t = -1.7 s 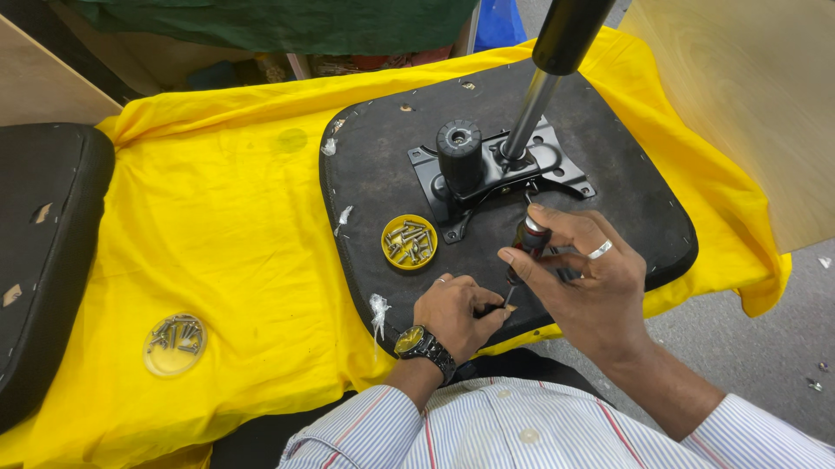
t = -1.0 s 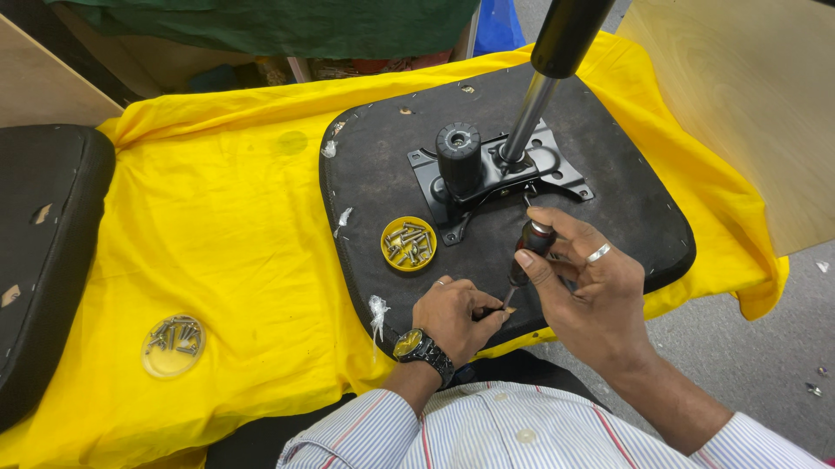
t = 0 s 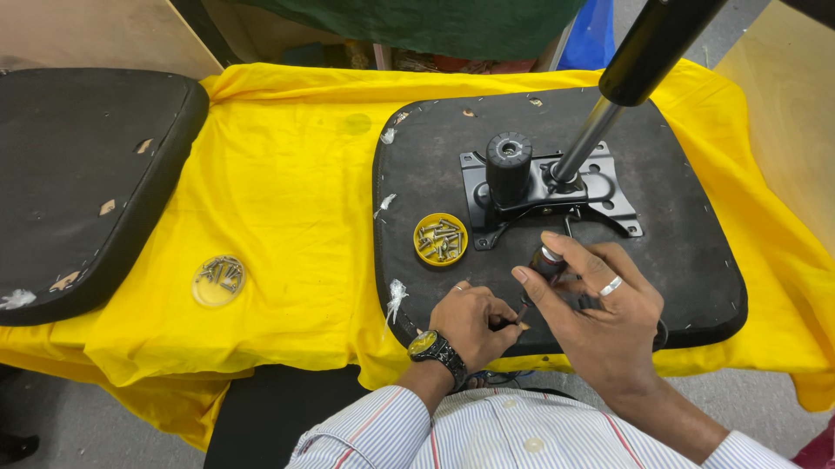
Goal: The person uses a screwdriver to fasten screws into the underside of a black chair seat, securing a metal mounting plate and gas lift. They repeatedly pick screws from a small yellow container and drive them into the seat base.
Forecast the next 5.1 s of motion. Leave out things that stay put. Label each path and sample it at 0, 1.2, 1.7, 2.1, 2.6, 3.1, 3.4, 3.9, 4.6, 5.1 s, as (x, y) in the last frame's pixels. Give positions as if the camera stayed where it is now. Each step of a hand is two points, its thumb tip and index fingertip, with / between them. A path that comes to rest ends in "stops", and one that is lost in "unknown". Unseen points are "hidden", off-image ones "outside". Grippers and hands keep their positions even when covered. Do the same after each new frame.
dark-handled screwdriver: (543, 270) (552, 276) (559, 291) (552, 280) (554, 284) (563, 288) (545, 286) (556, 285) stops
right hand: (524, 278)/(546, 233) (536, 281)/(545, 240) (545, 298)/(547, 258) (529, 293)/(538, 249) (542, 296)/(541, 247) (541, 292)/(553, 250) (535, 301)/(536, 254) (537, 292)/(548, 247) (536, 297)/(545, 253) (535, 291)/(541, 247)

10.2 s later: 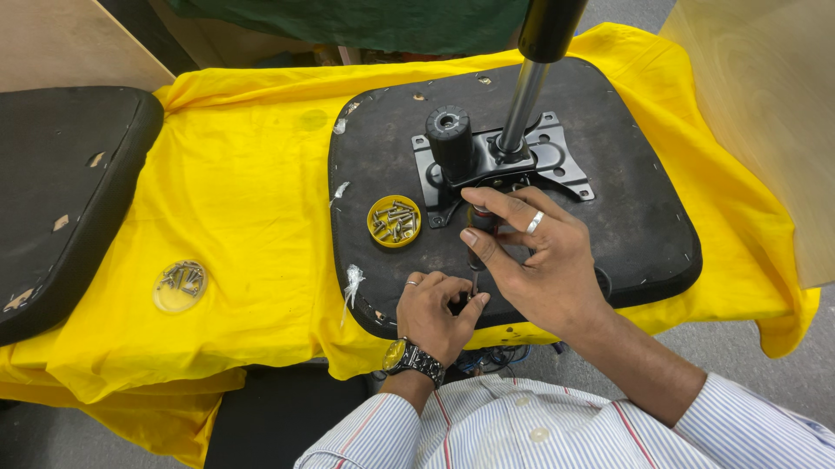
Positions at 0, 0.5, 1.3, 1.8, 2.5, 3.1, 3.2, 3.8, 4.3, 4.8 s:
right hand: (469, 237)/(464, 192) (473, 235)/(469, 190) (474, 230)/(469, 184) (470, 236)/(473, 187) (470, 238)/(470, 190) (464, 254)/(466, 204) (467, 250)/(467, 200) (467, 251)/(468, 204) (483, 245)/(476, 199) (478, 248)/(479, 199)

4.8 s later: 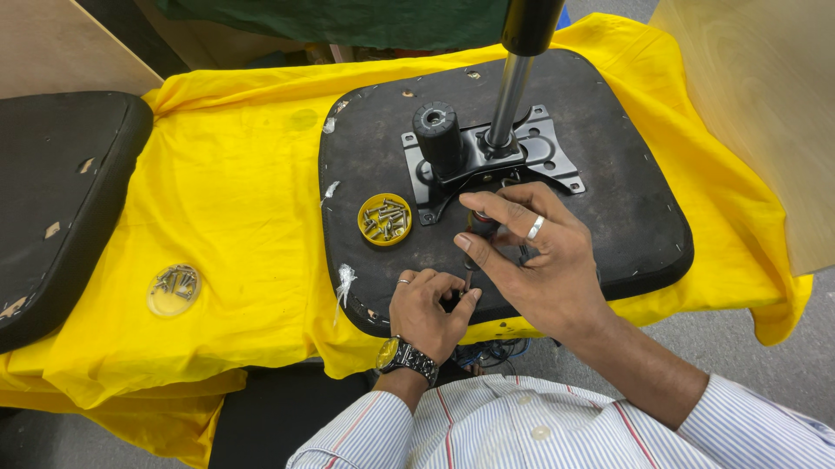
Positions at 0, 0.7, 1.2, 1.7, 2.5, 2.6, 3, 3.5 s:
right hand: (463, 246)/(462, 197) (468, 239)/(467, 190) (462, 237)/(461, 190) (460, 235)/(456, 181) (458, 234)/(455, 178) (461, 233)/(457, 176) (448, 241)/(446, 188) (455, 235)/(448, 188)

